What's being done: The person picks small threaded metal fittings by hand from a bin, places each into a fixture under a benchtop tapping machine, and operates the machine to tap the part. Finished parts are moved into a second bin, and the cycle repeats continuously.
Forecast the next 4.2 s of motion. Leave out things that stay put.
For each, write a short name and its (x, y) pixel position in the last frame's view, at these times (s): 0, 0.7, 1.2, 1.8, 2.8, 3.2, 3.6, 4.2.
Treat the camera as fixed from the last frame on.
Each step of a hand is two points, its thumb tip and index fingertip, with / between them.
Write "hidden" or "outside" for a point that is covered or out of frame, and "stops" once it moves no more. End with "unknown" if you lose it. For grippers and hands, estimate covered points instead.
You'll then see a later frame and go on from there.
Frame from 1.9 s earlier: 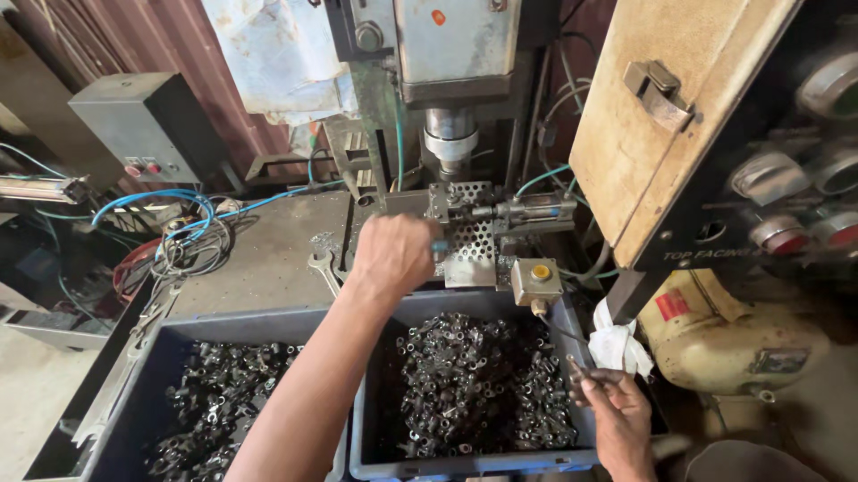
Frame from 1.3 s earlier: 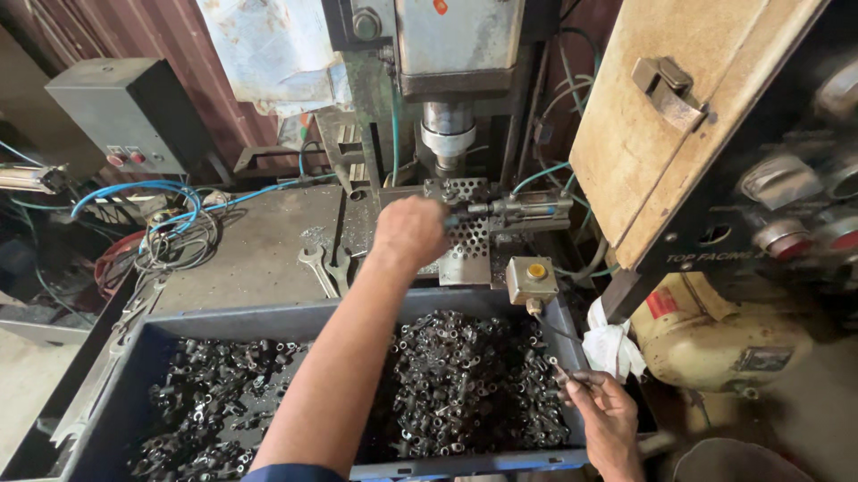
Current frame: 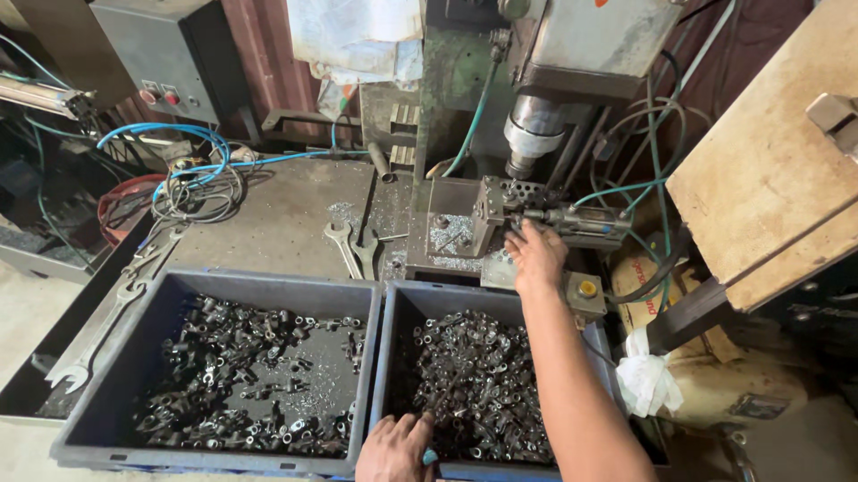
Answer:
screwdriver with teal handle: (430, 449) (432, 436) (434, 433) (355, 373) (314, 370) (304, 350) (373, 399) (426, 385)
small dark metal fitting: hidden hidden hidden hidden hidden hidden (412, 423) (506, 429)
left hand: (425, 466)/(426, 418) (428, 457)/(430, 408) (429, 458)/(435, 405) (358, 391)/(370, 371) (308, 394)/(309, 395) (322, 388)/(308, 370) (406, 418)/(403, 403) (444, 427)/(442, 414)
right hand: (526, 221)/(528, 221) (519, 205)/(521, 203) (580, 286)/(590, 273) (584, 374)/(613, 342) (588, 406)/(605, 387) (568, 401)/(565, 367) (454, 435)/(449, 390) (503, 440)/(496, 419)

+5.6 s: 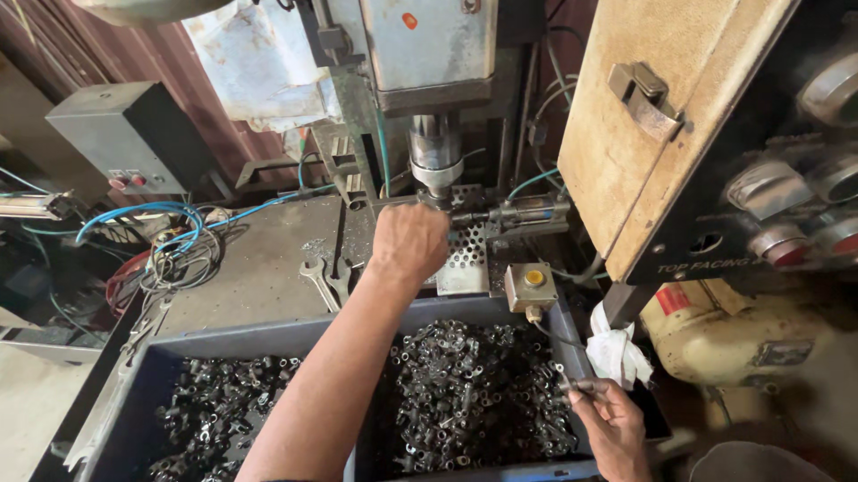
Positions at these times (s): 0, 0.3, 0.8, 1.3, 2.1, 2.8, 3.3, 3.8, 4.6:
screwdriver with teal handle: hidden (452, 237) (395, 367) (419, 453) (426, 454) (417, 444) (413, 441) (410, 443) (293, 420)
small dark metal fitting: (572, 382) (573, 382) (569, 376) (464, 256) (457, 217) stops
left hand: (431, 230)/(429, 242) (433, 233)/(432, 242) (402, 380)/(403, 367) (418, 467)/(413, 422) (420, 456)/(419, 420) (415, 460)/(414, 421) (409, 462)/(408, 416) (407, 462)/(408, 419) (287, 429)/(289, 437)
right hand: (575, 397)/(576, 387) (576, 398)/(576, 388) (577, 383)/(575, 372) (476, 250)/(478, 245) (475, 276)/(484, 246) (493, 339)/(496, 306) unknown

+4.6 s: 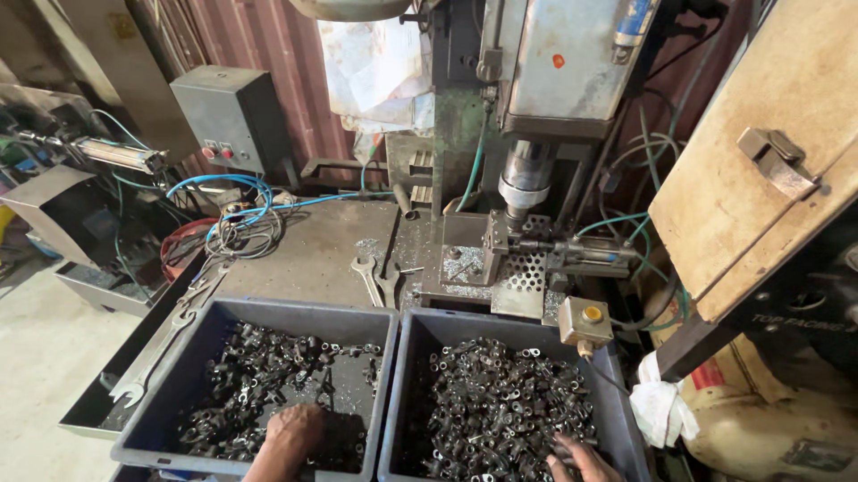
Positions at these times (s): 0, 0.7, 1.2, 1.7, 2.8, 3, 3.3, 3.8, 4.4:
screwdriver with teal handle: (322, 408) (335, 407) (414, 404) (458, 435) (494, 258) (450, 338) (426, 452) (440, 456) (444, 459)
small dark metal fitting: hidden hidden (438, 421) (506, 453) (601, 431) (608, 436) (566, 364) (524, 257) (529, 247)
left hand: (316, 416)/(315, 424) (319, 431)/(316, 428) (434, 430)/(438, 415) (482, 460)/(481, 443) (499, 275)/(500, 269) (461, 349)/(462, 341) (425, 462)/(438, 420) (437, 467)/(439, 422) (439, 471)/(442, 425)
right hand: (549, 452)/(555, 429) (548, 459)/(553, 429) (490, 466)/(497, 420) (522, 455)/(518, 435) (605, 444)/(609, 431) (607, 441)/(608, 428) (576, 382)/(574, 367) (531, 254)/(534, 256) (538, 292)/(542, 276)

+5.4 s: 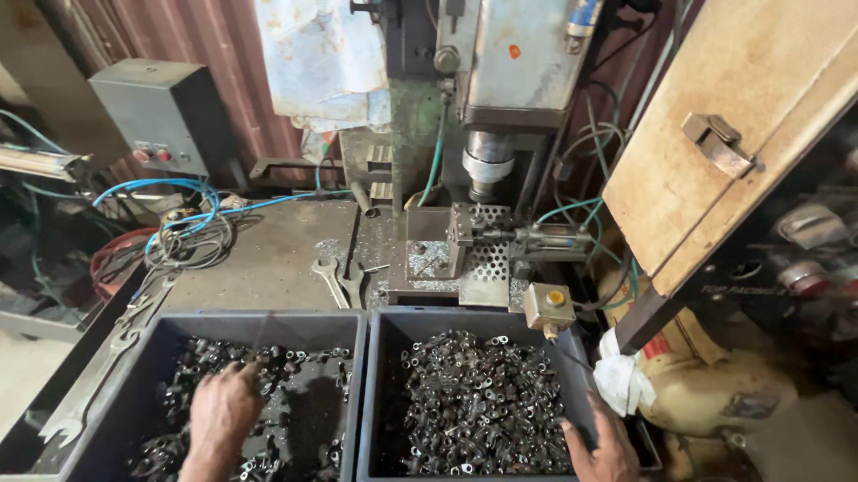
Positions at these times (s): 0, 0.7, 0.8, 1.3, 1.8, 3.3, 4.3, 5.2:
screwdriver with teal handle: (255, 359) (228, 374) (225, 371) (221, 373) (262, 386) (380, 417) (422, 333) (409, 348)
small dark metal fitting: hidden hidden hidden hidden (304, 403) (593, 409) (586, 407) (579, 398)
left hand: (248, 385)/(258, 369) (236, 396)/(236, 406) (236, 397)/(234, 404) (239, 399)/(236, 406) (315, 417)/(307, 396) (412, 449)/(406, 426) (417, 355)/(421, 315) (417, 357)/(421, 347)
right hand: (567, 425)/(591, 393) (568, 431)/(582, 408) (570, 430)/(584, 410) (583, 431)/(608, 406) (556, 425)/(560, 407) (585, 419)/(593, 401) (585, 415)/(589, 404) (581, 410)/(582, 398)

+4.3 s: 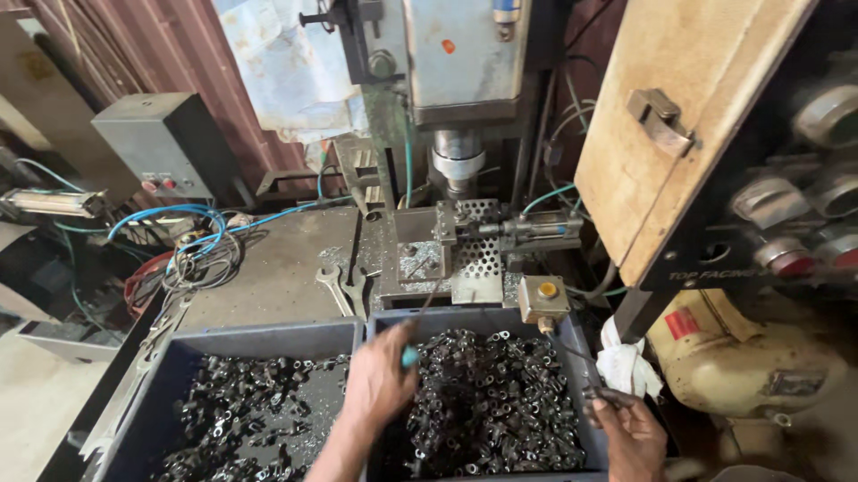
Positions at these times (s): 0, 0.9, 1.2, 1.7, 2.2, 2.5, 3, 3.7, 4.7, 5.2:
screwdriver with teal handle: (414, 335) (404, 350) (424, 454) (438, 457) (442, 459) (434, 451) (253, 397) hidden hidden (417, 385)
small dark metal fitting: (599, 395) (591, 386) (510, 320) (478, 238) (477, 229) stops
left hand: (411, 357)/(411, 317) (413, 358)/(417, 347) (419, 469)/(424, 422) (437, 461)/(432, 415) (437, 459)/(434, 419) (427, 469)/(429, 416) (259, 412)/(252, 385) (225, 412)/(221, 423) (224, 405)/(218, 394) (423, 418)/(424, 404)
right hand: (598, 403)/(602, 392) (593, 399)/(594, 386) (527, 330)/(524, 315) (484, 233)/(489, 232) (514, 289)/(520, 271) (542, 300)/(555, 288) (578, 411)/(598, 380) (578, 421)/(589, 402) (573, 417)/(584, 399) (473, 434)/(466, 403)

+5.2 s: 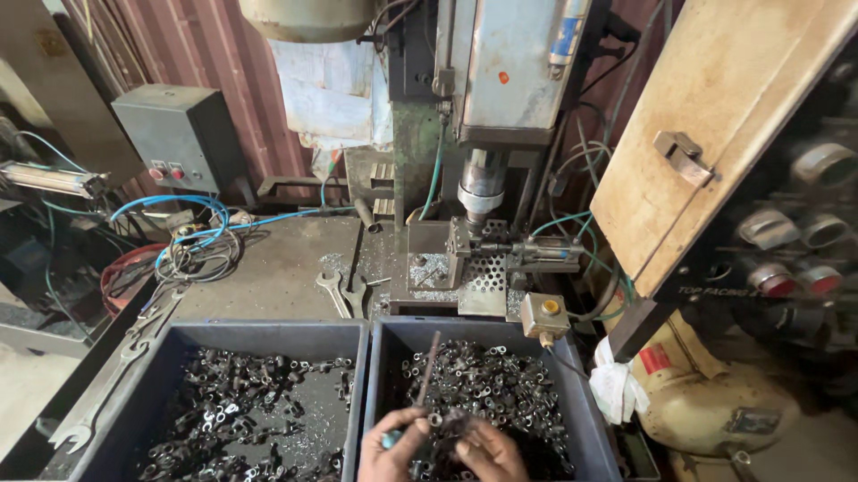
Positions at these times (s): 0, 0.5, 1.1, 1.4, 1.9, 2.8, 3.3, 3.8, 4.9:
screwdriver with teal handle: (416, 395) (421, 428) (406, 381) (454, 266) (480, 260) (408, 470) outside outside (416, 464)
small dark metal fitting: (444, 420) (502, 423) (580, 418) (580, 419) (579, 427) (484, 288) (484, 267) (487, 266) (485, 255)
left hand: (419, 427)/(421, 414) (440, 457)/(424, 423) (417, 387)/(412, 371) (446, 276)/(444, 270) (460, 261)/(457, 264) outside/(405, 438) (412, 465)/(410, 444) (413, 461)/(414, 440) (411, 481)/(410, 433)
right hand: (466, 447)/(460, 417) (512, 428)/(504, 411) (571, 430)/(584, 411) (575, 430)/(583, 414) (577, 435)/(578, 425) (493, 287)/(493, 284) (490, 265)/(493, 264) (498, 266)/(499, 264) (488, 246)/(491, 247)

